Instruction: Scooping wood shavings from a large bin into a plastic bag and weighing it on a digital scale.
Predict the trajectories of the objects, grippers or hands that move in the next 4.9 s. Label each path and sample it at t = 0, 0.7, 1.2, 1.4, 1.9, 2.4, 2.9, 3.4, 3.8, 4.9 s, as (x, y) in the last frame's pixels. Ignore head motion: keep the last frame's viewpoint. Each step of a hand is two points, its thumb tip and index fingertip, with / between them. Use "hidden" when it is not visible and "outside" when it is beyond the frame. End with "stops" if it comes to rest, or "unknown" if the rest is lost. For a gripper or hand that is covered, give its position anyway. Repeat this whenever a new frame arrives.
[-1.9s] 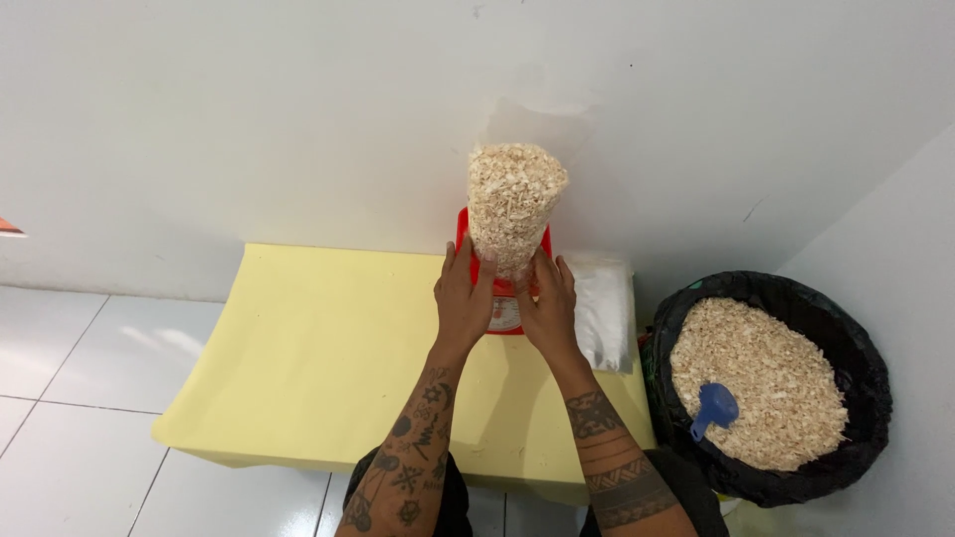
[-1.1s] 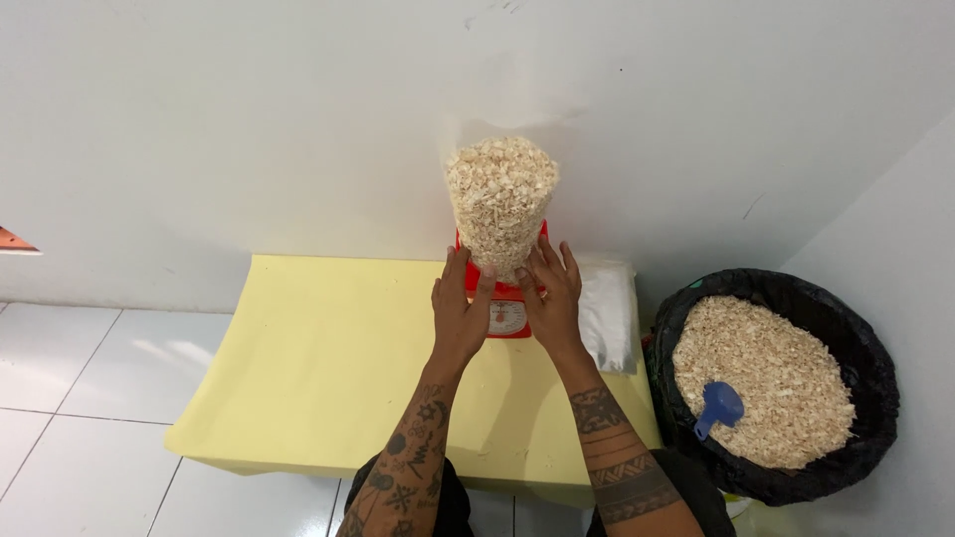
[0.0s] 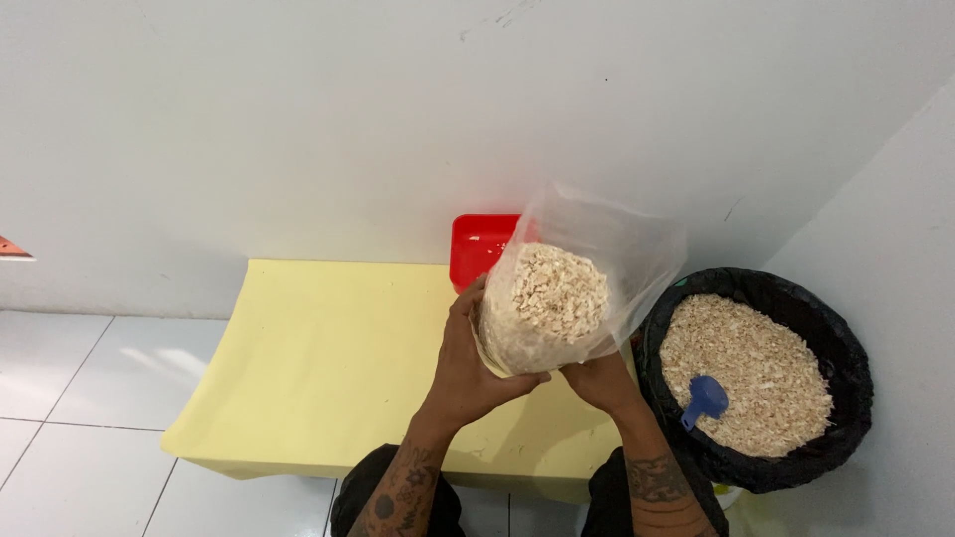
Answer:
clear plastic bag of wood shavings: (549, 303) (524, 363) (518, 380) (516, 379) (515, 378) (513, 349) (507, 352) (509, 351) (500, 348) (500, 348)
blue plastic scoop: (706, 398) (706, 398) (706, 398) (706, 398) (706, 398) (706, 398) (706, 398) (706, 398) (706, 398) (694, 383)
left hand: (549, 381)/(489, 294) (519, 428)/(495, 351) (525, 374)/(481, 300) (508, 329)/(493, 290) (493, 321)/(493, 329) (482, 310)/(482, 316) (518, 395)/(456, 283) (499, 391)/(461, 327) (535, 348)/(457, 275) (651, 393)/(639, 366)
right hand: (560, 347)/(566, 301) (559, 387)/(546, 359) (559, 355)/(545, 331) (568, 338)/(572, 283) (571, 327)/(557, 327) (579, 317)/(572, 303) (538, 409)/(553, 355) (544, 372)/(551, 348) (552, 375)/(558, 343) (659, 420)/(664, 388)

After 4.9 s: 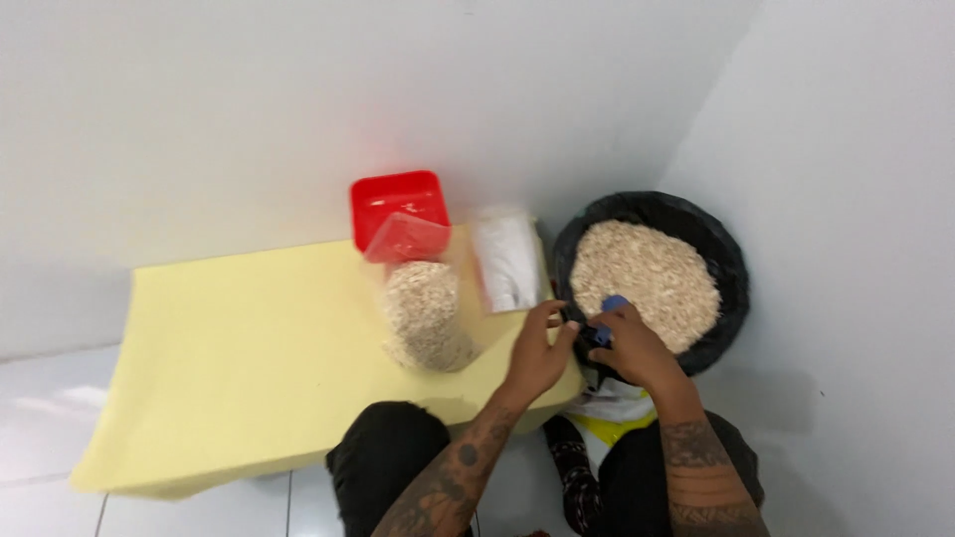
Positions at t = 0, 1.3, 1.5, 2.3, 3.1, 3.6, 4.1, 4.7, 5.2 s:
blue plastic scoop: (613, 310) (649, 278) (664, 259) (657, 256) (687, 252) (630, 230) (499, 175) (418, 214) (400, 223)
left hand: (575, 327)/(563, 304) (600, 336)/(571, 302) (598, 335)/(569, 301) (601, 323)/(575, 288) (615, 341)/(577, 302) (565, 356)/(548, 297) (465, 324)/(457, 283) (398, 286)/(395, 263) (382, 286)/(388, 279)
right hand: (593, 354)/(595, 325) (673, 282)/(682, 287) (674, 278)/(679, 274) (671, 286)/(670, 276) (712, 278)/(712, 268) (656, 260)/(659, 245) (560, 194)/(550, 184) (483, 232)/(477, 223) (467, 246)/(461, 233)

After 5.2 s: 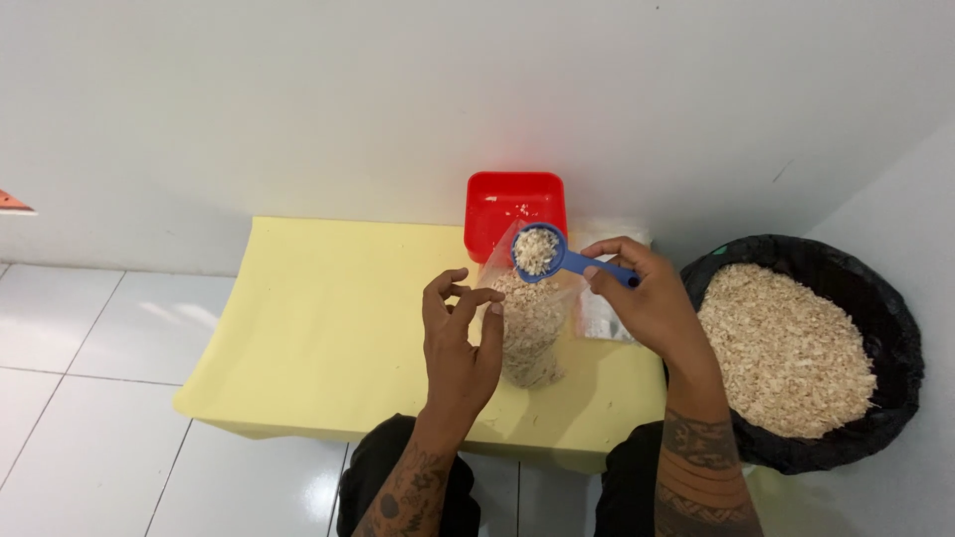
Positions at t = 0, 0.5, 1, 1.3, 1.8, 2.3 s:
blue plastic scoop: (545, 254) (537, 278) stops
left hand: (494, 306)/(502, 299) (488, 296)/(501, 314) (513, 305)/(499, 275) (516, 313)/(495, 268) stops
right hand: (590, 275)/(583, 259) (586, 278)/(572, 270) (569, 280)/(576, 252) (564, 275)/(557, 268) (552, 281)/(549, 276) (560, 279)/(558, 270)

